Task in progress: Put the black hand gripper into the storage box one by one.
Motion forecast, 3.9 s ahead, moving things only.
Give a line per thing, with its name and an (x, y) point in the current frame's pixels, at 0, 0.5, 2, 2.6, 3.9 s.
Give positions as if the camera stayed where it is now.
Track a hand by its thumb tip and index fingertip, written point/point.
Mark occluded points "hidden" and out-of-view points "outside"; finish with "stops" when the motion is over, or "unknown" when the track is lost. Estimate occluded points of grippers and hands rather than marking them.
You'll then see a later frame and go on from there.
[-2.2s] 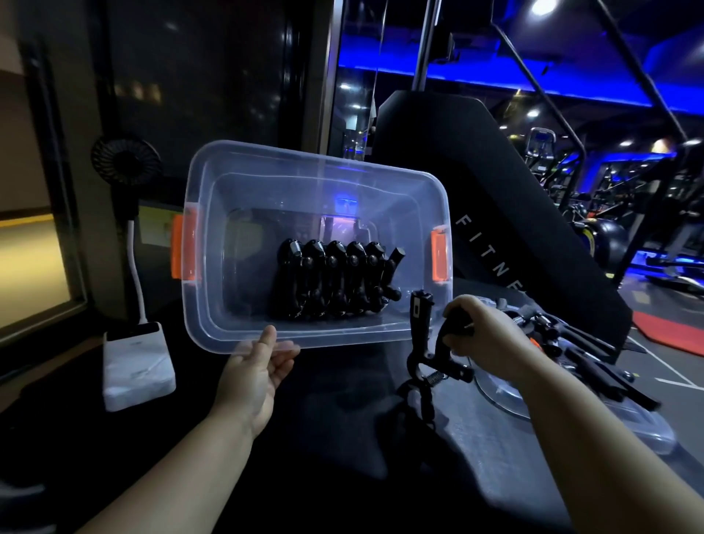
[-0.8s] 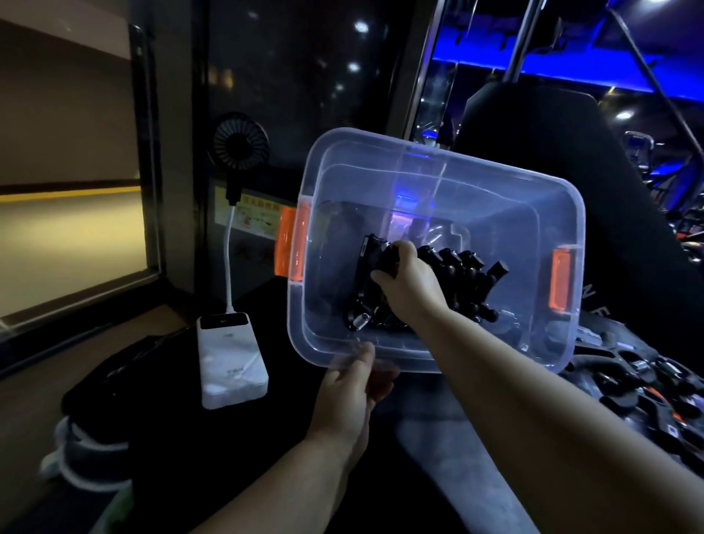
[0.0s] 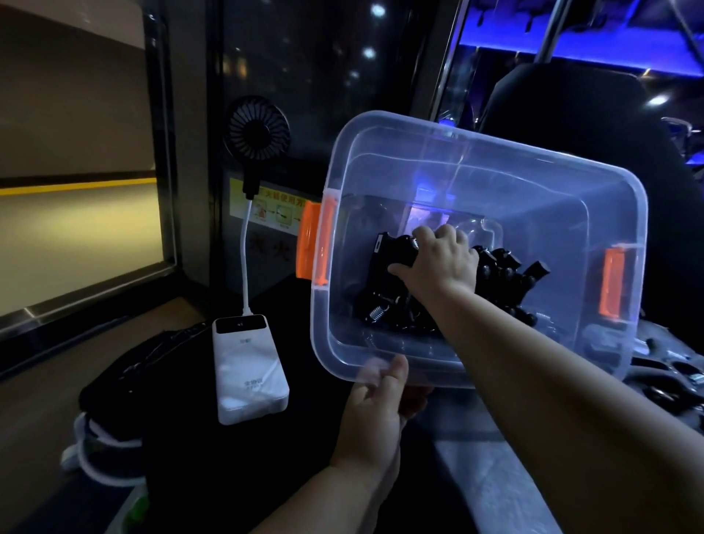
black hand gripper: hidden hidden hidden (672, 425) (678, 444)
right hand: (389, 264)/(418, 239) (401, 265)/(429, 239) (650, 419)/(660, 418) (647, 430)/(678, 415) (699, 416)/outside

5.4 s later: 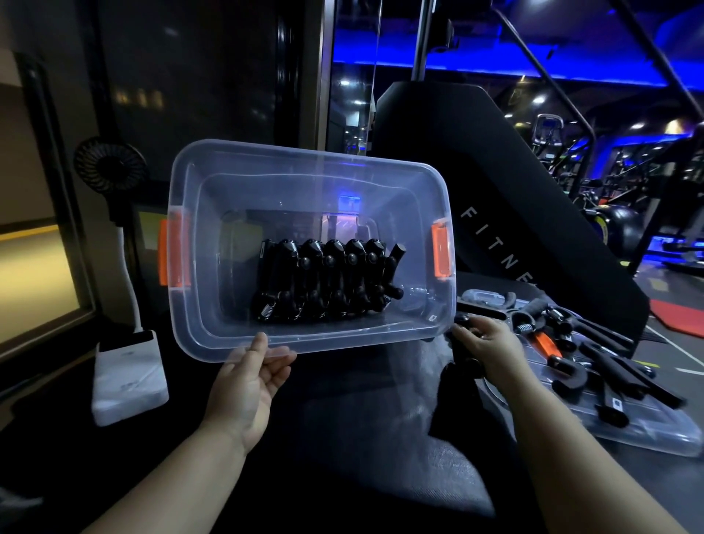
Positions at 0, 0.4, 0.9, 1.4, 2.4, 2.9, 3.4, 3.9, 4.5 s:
black hand gripper: (469, 348) (464, 340) (420, 312) (307, 264) (255, 277) stops
right hand: (447, 326)/(450, 331) (484, 307)/(485, 302) (435, 279)/(438, 266) (331, 252)/(332, 243) (261, 269)/(255, 266) (275, 273)/(258, 249) (268, 271)/(274, 240) (267, 262)/(269, 257) (267, 267)/(276, 244)

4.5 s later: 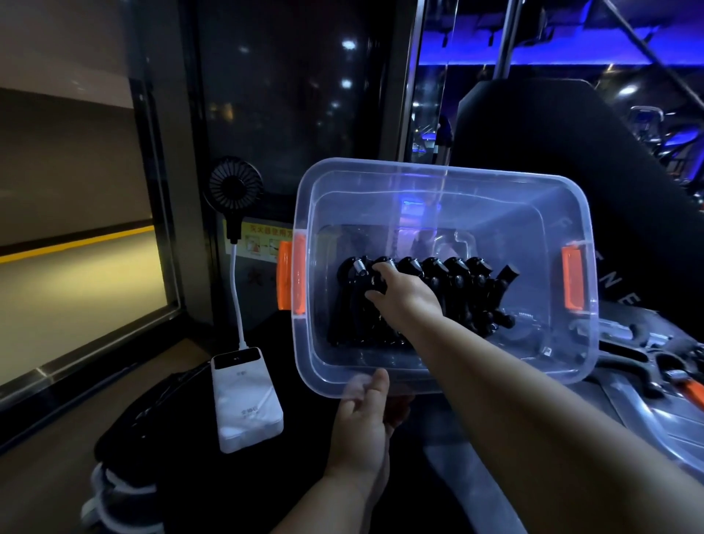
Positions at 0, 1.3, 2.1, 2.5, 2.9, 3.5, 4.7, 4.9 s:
right hand: (369, 288)/(376, 263) (625, 373)/(637, 360) outside/(680, 420) (689, 425)/outside (694, 438)/outside (698, 452)/outside (618, 491)/(629, 386) (646, 493)/(637, 375)

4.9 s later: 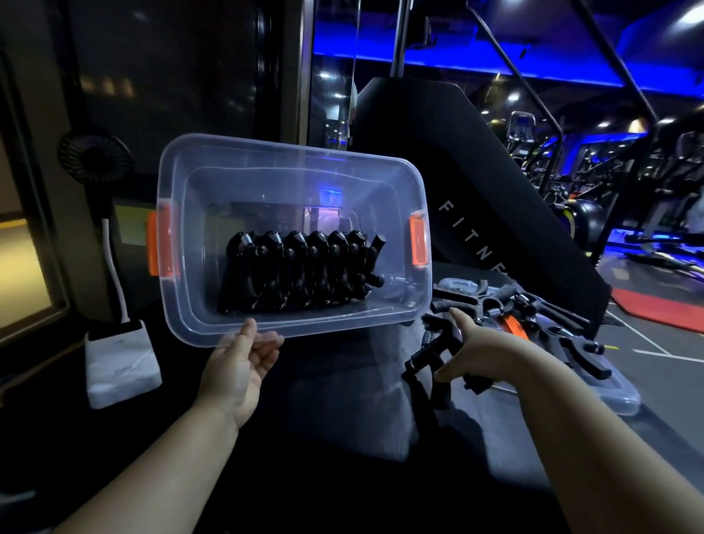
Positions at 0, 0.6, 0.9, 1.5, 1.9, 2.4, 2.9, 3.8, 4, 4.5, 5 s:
black hand gripper: (445, 358) (442, 349) (427, 352) (402, 337) (397, 334) (326, 268) (223, 264) (227, 270) stops
left hand: (252, 319)/(266, 328) (253, 319)/(267, 329) (253, 319)/(266, 329) (253, 319)/(265, 323) (251, 319)/(264, 327) (250, 321)/(262, 326) (237, 320)/(265, 334) (238, 317)/(263, 319) (234, 318)/(265, 327) stops
right hand: (441, 382)/(450, 306) (432, 326)/(459, 324) (415, 305)/(434, 305) (395, 311)/(411, 308) (404, 313)/(412, 294) (339, 252)/(352, 232) (224, 248)/(242, 223) (227, 258)/(242, 237) (229, 250)/(248, 228) (303, 266)/(315, 262) (460, 298)/(463, 309)

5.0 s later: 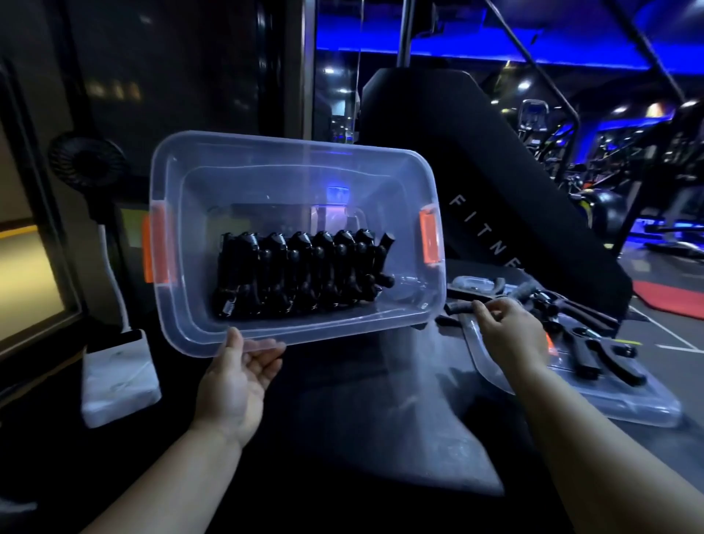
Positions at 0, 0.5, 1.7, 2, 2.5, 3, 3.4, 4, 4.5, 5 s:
black hand gripper: (468, 303) (468, 303) (495, 313) (483, 321) (487, 298) (357, 259) (245, 255) (215, 268) (217, 270) (221, 265)
left hand: (233, 326)/(262, 340) (233, 326)/(263, 341) (235, 325)/(263, 341) (236, 325)/(263, 340) (237, 328)/(266, 343) stops
right hand: (478, 300)/(481, 311) (477, 327)/(489, 315) (514, 314)/(514, 302) (510, 322)/(502, 309) (504, 286)/(502, 278) (375, 243)/(369, 235) (252, 244)/(256, 234) (222, 247)/(214, 247) (221, 244)/(220, 234) (233, 252)/(241, 238)

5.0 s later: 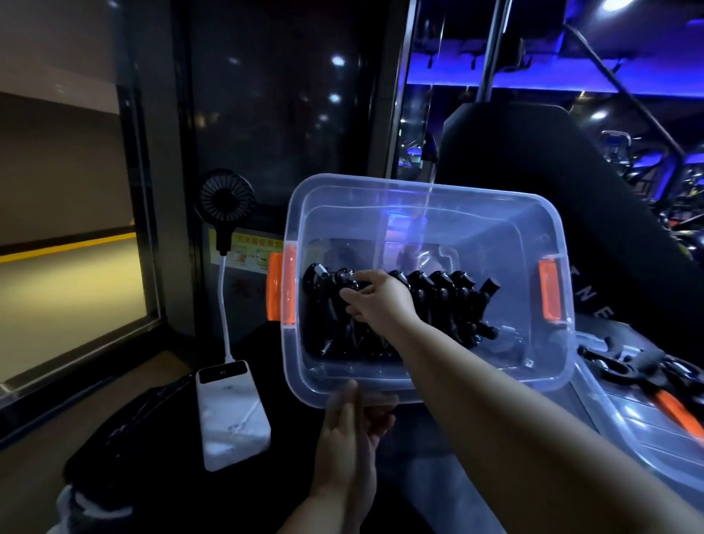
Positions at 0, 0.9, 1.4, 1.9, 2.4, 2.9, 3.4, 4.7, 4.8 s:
clear plastic storage box with orange latches: (425, 291) (421, 290) (411, 276) (414, 266) (420, 266) (418, 267) (419, 269) (416, 286) (417, 285)
black hand gripper: hidden hidden (557, 369) (557, 369) (538, 355) (549, 365) (570, 406) (594, 487) (590, 488)
left hand: (357, 381)/(377, 387) (357, 372)/(387, 388) (434, 342)/(449, 355) (430, 303)/(437, 315) (430, 313)/(442, 324) (433, 314)/(443, 324) (436, 326)/(447, 339) (437, 365)/(444, 377) (438, 365)/(444, 377)
right hand: (340, 291)/(348, 276) (555, 336)/(568, 324) (556, 320)/(543, 321) (561, 351)/(545, 353) (523, 356)/(516, 355) (527, 374)/(525, 374) (554, 423)/(543, 414) (522, 488)/(537, 428) (512, 490)/(536, 435)

